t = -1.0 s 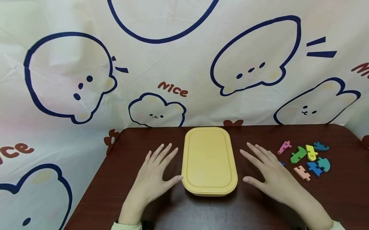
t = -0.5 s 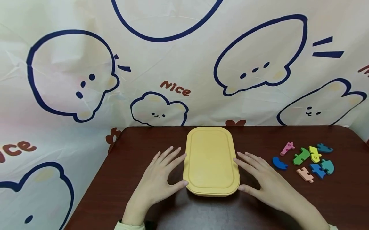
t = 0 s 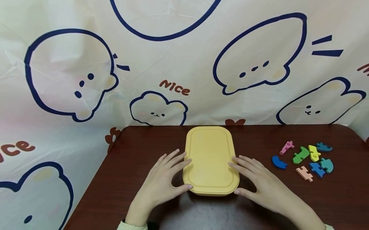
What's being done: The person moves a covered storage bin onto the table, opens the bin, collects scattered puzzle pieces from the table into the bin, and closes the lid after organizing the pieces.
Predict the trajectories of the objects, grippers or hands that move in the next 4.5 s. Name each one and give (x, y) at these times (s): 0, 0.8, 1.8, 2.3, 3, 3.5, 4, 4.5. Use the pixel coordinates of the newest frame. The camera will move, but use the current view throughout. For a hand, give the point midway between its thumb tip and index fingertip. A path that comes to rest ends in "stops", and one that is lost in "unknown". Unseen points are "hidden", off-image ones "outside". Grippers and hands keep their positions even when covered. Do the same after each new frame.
left hand: (188, 173) (194, 184) (193, 186) (192, 187) (192, 184) (193, 175) (190, 165) (189, 158)
right hand: (227, 177) (221, 185) (223, 188) (224, 188) (224, 186) (223, 177) (222, 165) (225, 153)

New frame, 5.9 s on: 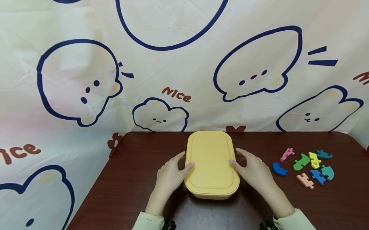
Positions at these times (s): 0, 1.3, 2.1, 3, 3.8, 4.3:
yellow plastic lid: (211, 161) (211, 161) (211, 160) (211, 156) (203, 153) (193, 154)
left hand: (186, 157) (187, 162) (187, 160) (185, 157) (177, 150) (166, 153)
right hand: (229, 154) (227, 161) (227, 160) (227, 157) (222, 153) (212, 154)

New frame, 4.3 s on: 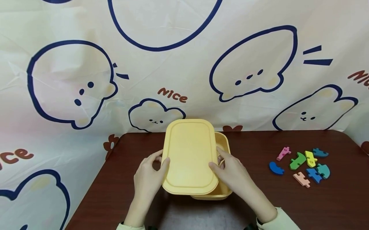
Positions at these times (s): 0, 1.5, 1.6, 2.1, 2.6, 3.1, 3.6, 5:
yellow plastic lid: (190, 155) (153, 157) (151, 157) (144, 159) (139, 162) (139, 166) (138, 170) (142, 173)
left hand: (162, 154) (124, 157) (122, 158) (116, 160) (111, 162) (113, 166) (114, 169) (119, 177)
right hand: (208, 155) (171, 160) (169, 160) (162, 164) (157, 167) (155, 172) (154, 176) (155, 179)

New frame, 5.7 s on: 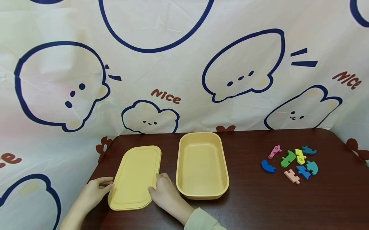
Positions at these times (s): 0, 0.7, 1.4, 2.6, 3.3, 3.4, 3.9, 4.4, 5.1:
left hand: (110, 180) (112, 176) (126, 172) (158, 168) (171, 168) (172, 168) (172, 166) (176, 167) (177, 165)
right hand: (149, 181) (144, 183) (145, 184) (172, 175) (187, 172) (190, 172) (206, 171) (218, 172) (224, 172)

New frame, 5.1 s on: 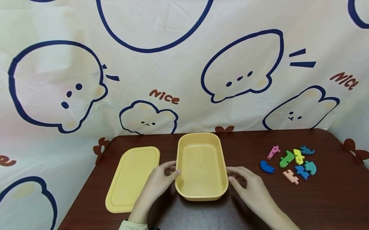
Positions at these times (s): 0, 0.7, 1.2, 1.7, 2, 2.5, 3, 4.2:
right hand: (223, 173) (226, 170) (232, 166) (240, 166) (244, 166) (253, 164) (255, 163) (258, 167)

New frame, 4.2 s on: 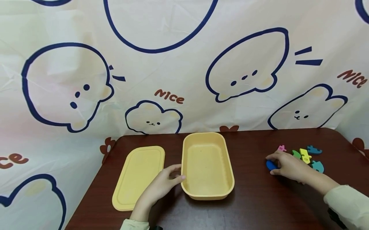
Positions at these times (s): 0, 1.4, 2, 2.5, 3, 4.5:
dark blue curved puzzle piece: (272, 166) (265, 161) (257, 160) (250, 160) (241, 163) (216, 177)
right hand: (264, 167) (256, 161) (248, 159) (242, 160) (232, 164) (209, 178)

